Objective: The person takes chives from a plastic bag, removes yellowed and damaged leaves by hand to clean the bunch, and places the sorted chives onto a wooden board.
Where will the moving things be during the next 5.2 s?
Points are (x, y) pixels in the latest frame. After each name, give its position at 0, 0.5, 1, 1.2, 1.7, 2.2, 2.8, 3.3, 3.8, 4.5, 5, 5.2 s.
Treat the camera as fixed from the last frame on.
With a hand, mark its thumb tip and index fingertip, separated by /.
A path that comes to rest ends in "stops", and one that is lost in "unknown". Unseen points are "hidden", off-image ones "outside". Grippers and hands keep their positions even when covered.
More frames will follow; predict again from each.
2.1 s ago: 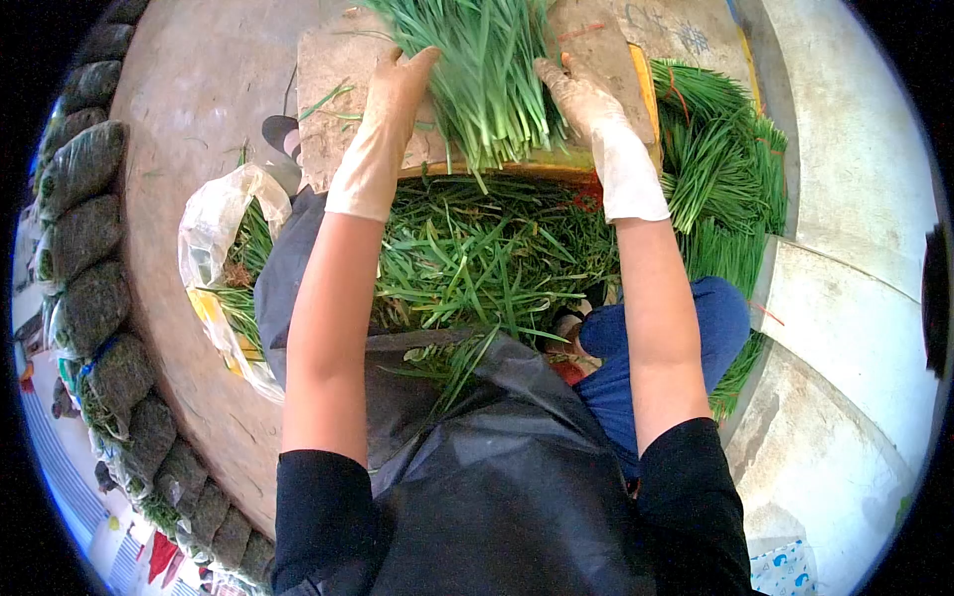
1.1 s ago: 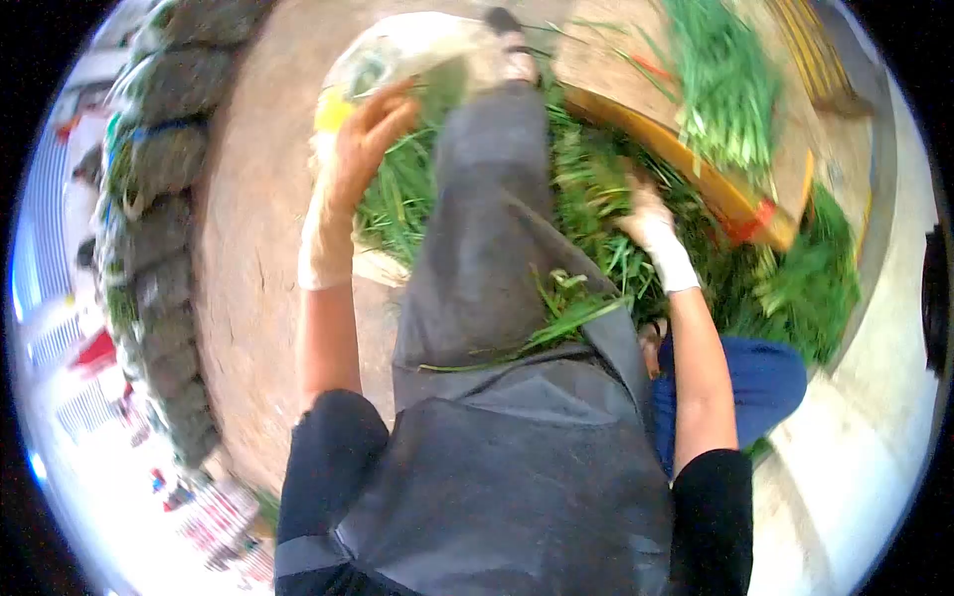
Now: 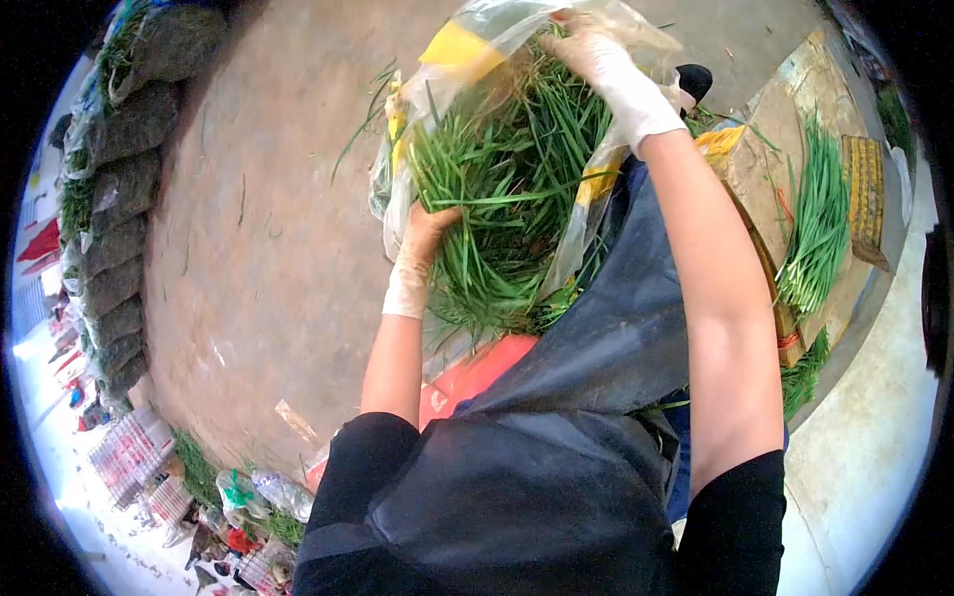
bunch of long green chives: (455, 179) (476, 164) (464, 138) (482, 120) (521, 87) (460, 138) (482, 156) (593, 190) (697, 318) (730, 499) (768, 503) (767, 549)
clump of dry brown stalks: hidden (537, 117) (687, 113) (789, 141) (735, 394) (695, 355) hidden hidden hidden hidden hidden hidden
small handful of loose chive leaves: hidden hidden hidden hidden hidden hidden hidden hidden hidden (706, 307) (687, 261) (729, 347)
left hand: (459, 207)/(456, 189) (480, 198)/(463, 167) (464, 164)/(454, 150) (482, 150)/(467, 136) (546, 100)/(477, 76) (475, 165)/(462, 141) (508, 189)/(484, 153) (514, 246)/(505, 185) (505, 251)/(507, 190) (654, 305)/(687, 218) (593, 194)/(624, 182) (749, 274)/(775, 268)
right hand: (526, 35)/(543, 11) (551, 132)/(537, 117) (753, 110)/(738, 94) (868, 178)/(855, 146) (781, 403)/(782, 388) (703, 318)/(705, 278) (461, 191)/(473, 140) (618, 179)/(609, 142) (844, 418)/(884, 346) (793, 579)/(828, 559) (816, 576)/(843, 561) (823, 570)/(849, 542)

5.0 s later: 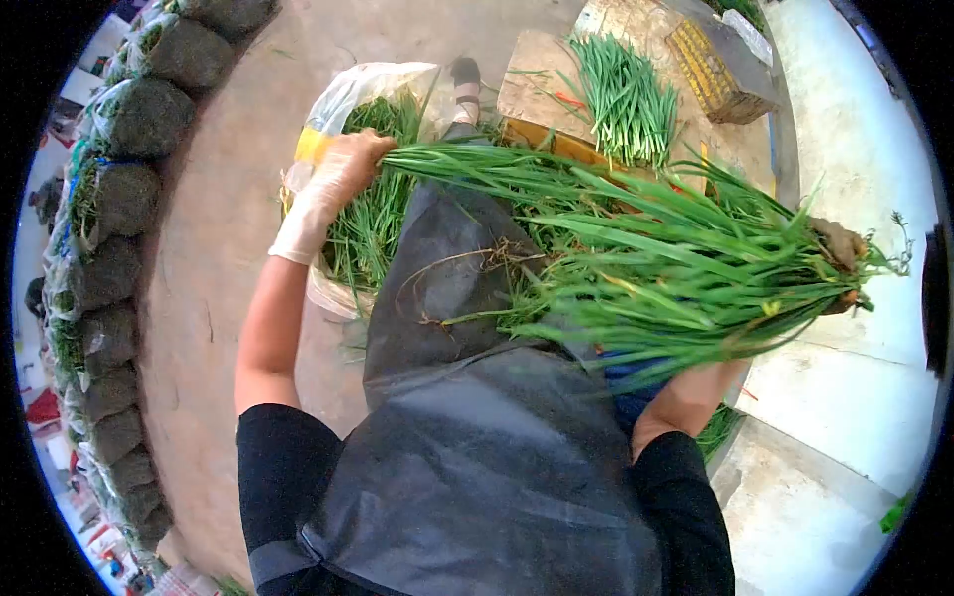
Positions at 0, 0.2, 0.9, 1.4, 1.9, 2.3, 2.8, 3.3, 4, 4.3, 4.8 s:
bunch of long green chives: (693, 276) (705, 284) (658, 261) (726, 342) (709, 273) (666, 249) (523, 251) (439, 291) (434, 300) (416, 301) (429, 299)
left hand: (376, 162)/(391, 145) (411, 112)/(429, 99) (759, 180)/(810, 123) (483, 173)/(448, 155) (405, 138)/(398, 138) (569, 267)/(582, 239) (485, 352)/(482, 334) (391, 372)/(392, 330) (370, 377)/(384, 334) (374, 380)/(391, 340) (371, 376)/(385, 353)
right hand: (852, 292)/(855, 236) (814, 237)/(796, 180) (752, 208)/(717, 174) (832, 365)/(846, 307) (816, 262)/(801, 199) (778, 212)/(732, 148) (580, 278)/(569, 233) (565, 241)/(573, 201) (580, 214)/(574, 202) (450, 306)/(433, 272) (612, 189)/(598, 177)

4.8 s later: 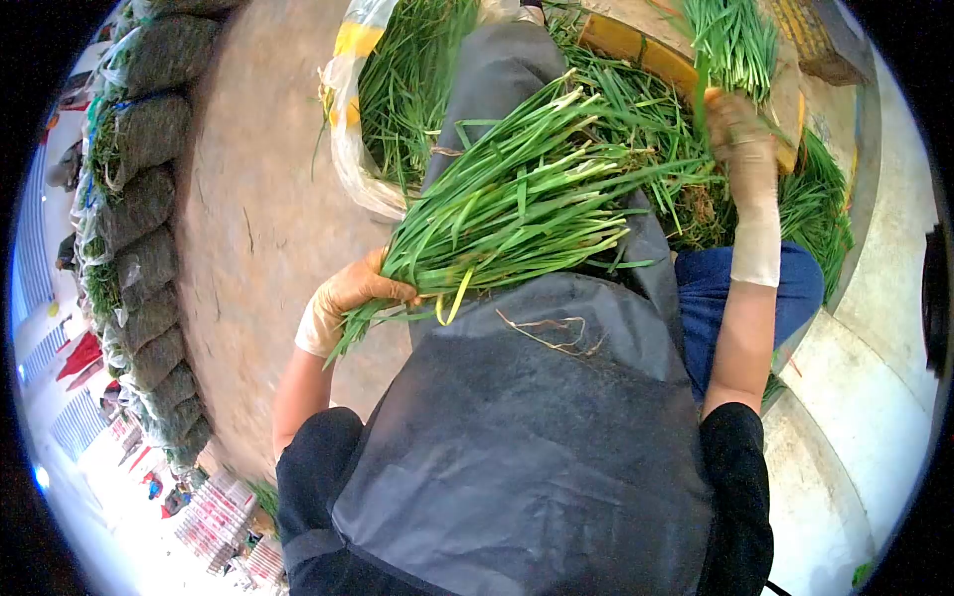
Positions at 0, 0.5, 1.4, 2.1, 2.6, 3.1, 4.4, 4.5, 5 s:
bunch of long green chives: (492, 209) (490, 209) (469, 192) (468, 179) (497, 189) (487, 189) (480, 211) (516, 182) (764, 124)
left hand: (417, 298)/(435, 269) (412, 300)/(430, 262) (381, 277)/(406, 276) (410, 267)/(442, 265) (451, 298)/(465, 262) (448, 297)/(460, 274) (440, 295)/(454, 280) (447, 286)/(460, 275) (610, 46)/outside
right hand: (720, 114)/(704, 97) (608, 87)/(599, 70) (597, 168)/(588, 131) (608, 146)/(595, 132) (628, 116)/(629, 104) (556, 167)/(561, 156) (570, 175)/(514, 94) (503, 251)/(416, 208) (822, 65)/(774, 2)

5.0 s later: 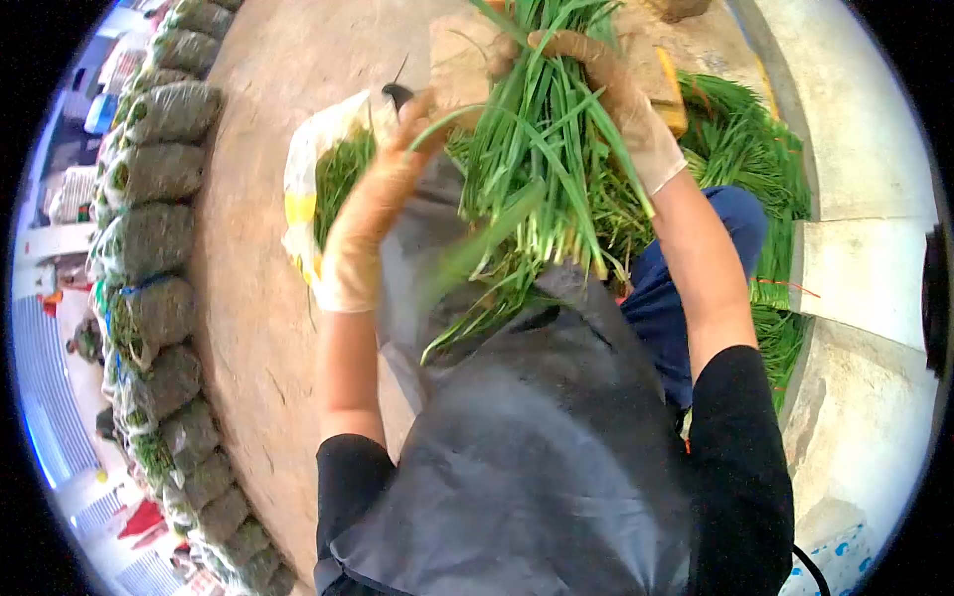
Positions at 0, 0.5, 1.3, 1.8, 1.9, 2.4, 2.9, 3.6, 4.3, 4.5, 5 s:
bunch of long green chives: (540, 134) (685, 50) (690, 57) (480, 160) (461, 162) (411, 195) (417, 197) (361, 191) (347, 183) (353, 174) (331, 200)
left hand: (430, 154)/(430, 104) (682, 45)/(670, 18) outside (455, 114)/(481, 105) (431, 106)/(454, 99) (333, 170)/(392, 124) (349, 172)/(408, 123) (313, 163)/(333, 140) (298, 160)/(307, 150) (318, 149)/(328, 138) (275, 178)/(287, 167)
right hand: (537, 45)/(492, 28) outside outside (504, 12)/(499, 16) (510, 49)/(497, 59) (530, 207)/(476, 186) (441, 169)/(450, 152) (571, 183)/(550, 153) (521, 211)/(503, 187) (389, 200)/(401, 177) (568, 202)/(569, 202)

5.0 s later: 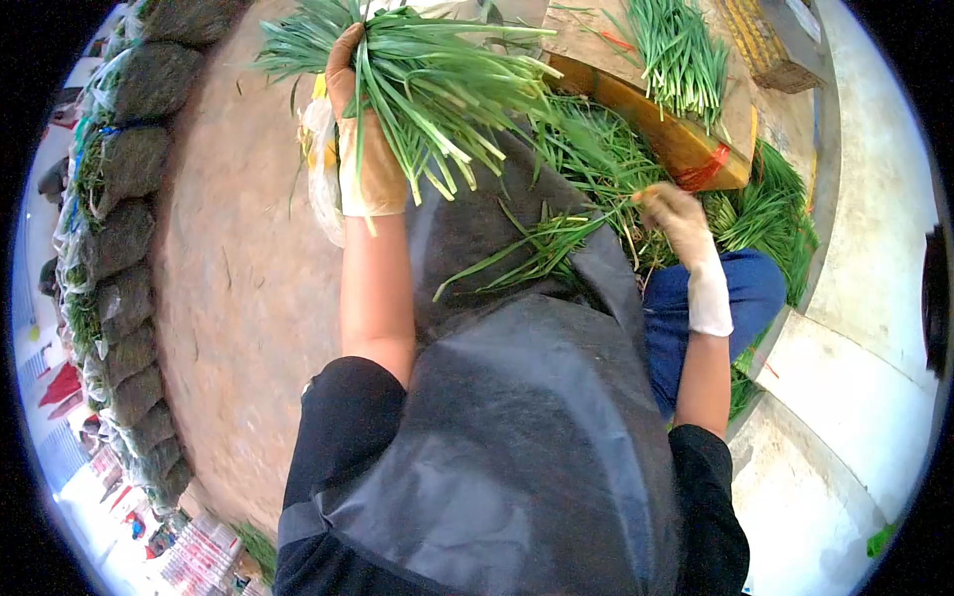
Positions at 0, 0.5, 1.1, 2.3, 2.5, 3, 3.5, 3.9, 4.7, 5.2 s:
bunch of long green chives: (410, 82) (449, 80) (440, 88) (458, 88) (459, 87) (438, 85) (451, 102) (472, 110) (434, 83) (411, 87)
left hand: (356, 29)/(377, 23) (423, 26)/(452, 22) (394, 37)/(409, 32) (411, 32)/(434, 23) (412, 32)/(437, 23) (381, 31)/(408, 19) (377, 41)/(401, 22) (405, 45)/(430, 34) (388, 38)/(399, 27) (346, 41)/(363, 34)
right hand: (643, 201)/(639, 200) (563, 70)/(562, 49) (606, 185)/(613, 175) (538, 98)/(544, 77) (545, 95)/(539, 73) (632, 144)/(626, 137) (695, 20)/(686, 11) (577, 81)/(564, 87) (499, 108)/(520, 96) (600, 168)/(602, 145)

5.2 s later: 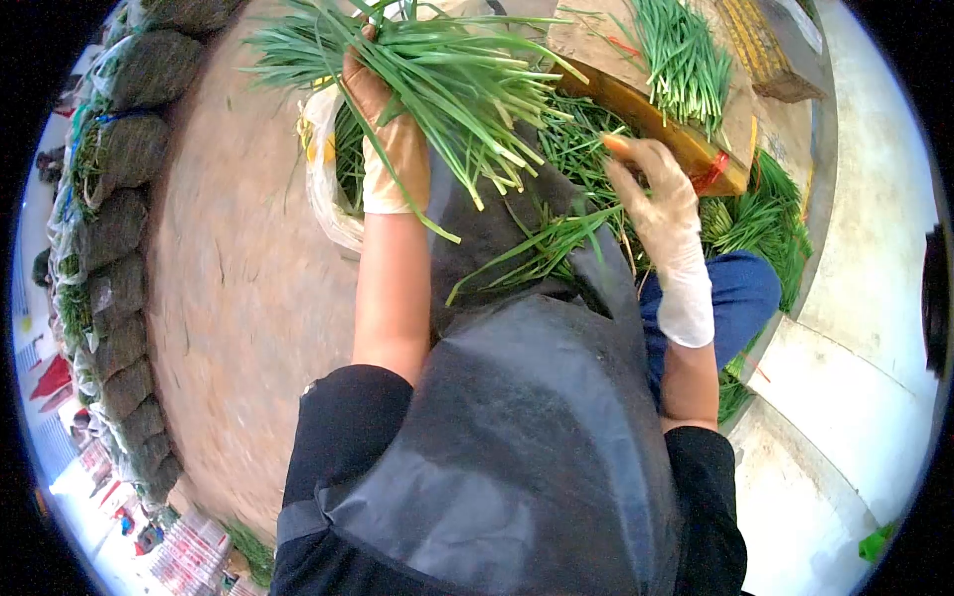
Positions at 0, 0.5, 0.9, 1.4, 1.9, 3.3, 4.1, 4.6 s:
bunch of long green chives: (422, 82) (409, 78) (410, 63) (443, 59) (408, 49) (415, 50) (441, 71) (464, 52)
left hand: (359, 32)/(376, 26) (337, 33)/(362, 29) (343, 30)/(380, 23) (381, 28)/(394, 6) (356, 12)/(381, 9) (369, 24)/(380, 12) (399, 16)/(434, 7) (432, 27)/(473, 10)
right hand: (609, 172)/(612, 149) (602, 188)/(602, 193) (487, 261)/(506, 237) (428, 325)/(433, 282) (520, 164)/(540, 159) (513, 140)/(505, 141) (485, 206)/(526, 74) (515, 150)/(524, 103)

